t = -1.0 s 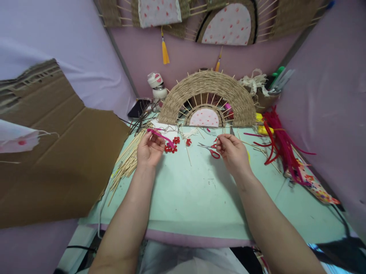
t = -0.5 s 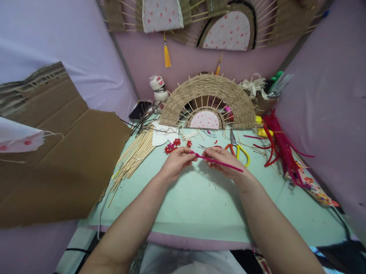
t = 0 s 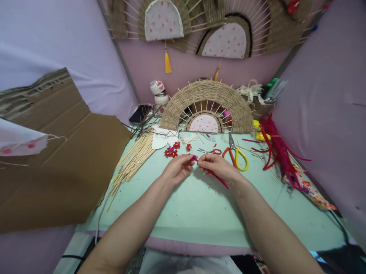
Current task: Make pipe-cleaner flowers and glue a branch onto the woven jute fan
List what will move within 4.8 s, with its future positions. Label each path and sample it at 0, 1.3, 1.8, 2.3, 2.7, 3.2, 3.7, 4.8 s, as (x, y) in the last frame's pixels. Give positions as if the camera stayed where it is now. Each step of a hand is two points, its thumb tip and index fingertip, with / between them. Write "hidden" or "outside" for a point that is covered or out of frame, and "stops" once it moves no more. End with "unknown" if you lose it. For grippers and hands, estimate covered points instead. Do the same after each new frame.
left hand: (194, 155)/(191, 158) (198, 162)/(198, 162) (193, 157)/(195, 160) (195, 153)/(195, 155) (195, 154)/(195, 153) (198, 158)/(195, 158) (193, 155)/(190, 154) (196, 162)/(200, 159)
right hand: (198, 162)/(200, 165) (198, 163)/(197, 164) (198, 160)/(197, 162) (199, 156)/(199, 159) (198, 156)/(197, 155) (200, 157)/(199, 156) (200, 155)/(200, 159) (203, 161)/(196, 160)

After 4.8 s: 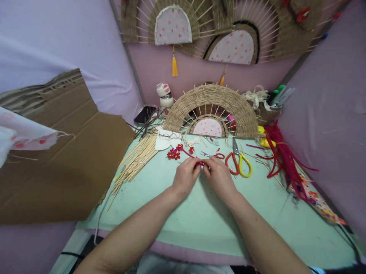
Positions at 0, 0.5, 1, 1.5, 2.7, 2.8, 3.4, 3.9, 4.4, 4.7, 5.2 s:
left hand: (198, 165)/(203, 162) (198, 163)/(201, 157) (198, 162)/(199, 154) (197, 161)/(199, 157) (197, 161)/(199, 158) (197, 162)/(200, 158) (197, 162)/(201, 159) (196, 163)/(200, 162) (197, 162)/(198, 164) (194, 158)/(196, 158) (197, 162)/(199, 162)
right hand: (206, 165)/(199, 163) (204, 159)/(202, 159) (205, 157)/(205, 156) (202, 158)/(205, 158) (200, 160)/(200, 161) (200, 160)/(201, 161) (203, 160)/(199, 163) (203, 161)/(200, 164) (202, 164)/(201, 172) (202, 161)/(202, 162) (201, 161)/(201, 165)

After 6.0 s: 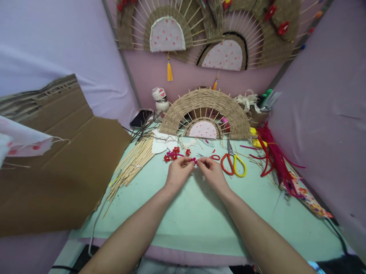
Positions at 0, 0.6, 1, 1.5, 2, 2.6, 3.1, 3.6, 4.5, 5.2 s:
left hand: (194, 162)/(193, 160) (190, 158)/(193, 160) (196, 163)/(195, 163) (195, 160)/(195, 161) (189, 154)/(190, 154) (185, 156)/(191, 157) (196, 163)/(198, 159) (200, 167)/(196, 163) (203, 171)/(199, 168) (202, 170)/(198, 168)
right hand: (197, 161)/(196, 164) (199, 163)/(198, 166) (198, 164)/(197, 167) (196, 161)/(198, 168) (205, 157)/(203, 161) (200, 159)/(200, 164) (206, 157)/(204, 158) (202, 159)/(202, 159) (202, 165)/(199, 164) (202, 166)/(197, 165)

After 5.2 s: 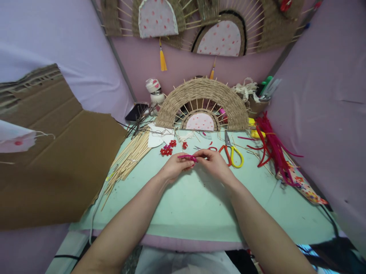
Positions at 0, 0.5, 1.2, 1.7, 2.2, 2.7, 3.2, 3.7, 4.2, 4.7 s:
magenta pipe cleaner: (190, 158) (193, 159) (188, 152) (187, 153) (185, 151) (196, 161) (198, 161) (194, 157) (195, 156) (193, 155)
left hand: (197, 162)/(194, 160) (194, 163)/(193, 161) (191, 155)/(189, 154) (192, 155)/(189, 153) (192, 154)/(188, 152) (192, 162)/(195, 162) (194, 162)/(195, 161) (197, 160)/(194, 159) stops
right hand: (198, 158)/(193, 158) (197, 157)/(195, 156) (197, 156)/(196, 155) (194, 157)/(194, 160) (193, 156)/(194, 160) (194, 155)/(199, 162) (197, 159)/(196, 159) (199, 158)/(191, 156) (200, 154)/(193, 154) (199, 154)/(193, 154)

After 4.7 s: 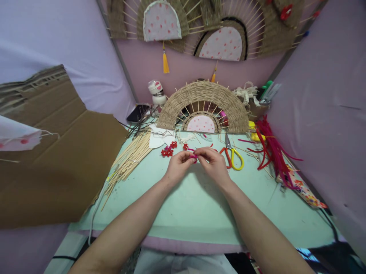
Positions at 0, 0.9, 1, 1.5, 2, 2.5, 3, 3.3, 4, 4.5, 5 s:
left hand: (197, 160)/(195, 158) (193, 155)/(190, 155) (193, 156)/(190, 155) (193, 155)/(188, 155) (194, 156)/(189, 156) (194, 156)/(188, 156) (194, 160)/(194, 160) (192, 156)/(189, 155) (194, 161)/(192, 160) (192, 154)/(189, 154) (195, 157)/(191, 156)
right hand: (200, 156)/(195, 156) (196, 154)/(194, 153) (196, 154)/(195, 154) (194, 156)/(195, 156) (196, 156)/(195, 158) (195, 156)/(195, 157) (195, 158)/(200, 163) (197, 156)/(196, 154) (197, 160)/(198, 163) stops

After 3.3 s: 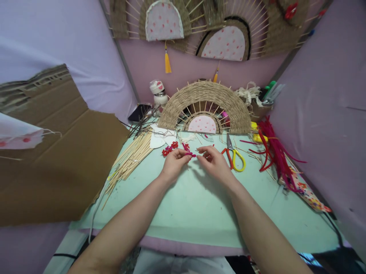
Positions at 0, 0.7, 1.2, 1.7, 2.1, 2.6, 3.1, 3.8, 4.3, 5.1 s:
right hand: (198, 156)/(197, 154) (198, 161)/(199, 163) (200, 152)/(197, 159) (197, 157)/(197, 161) (197, 158)/(197, 161) (195, 158)/(195, 162) (195, 160)/(197, 164) (198, 157)/(197, 159) (194, 159)/(195, 165) (194, 159)/(193, 161)

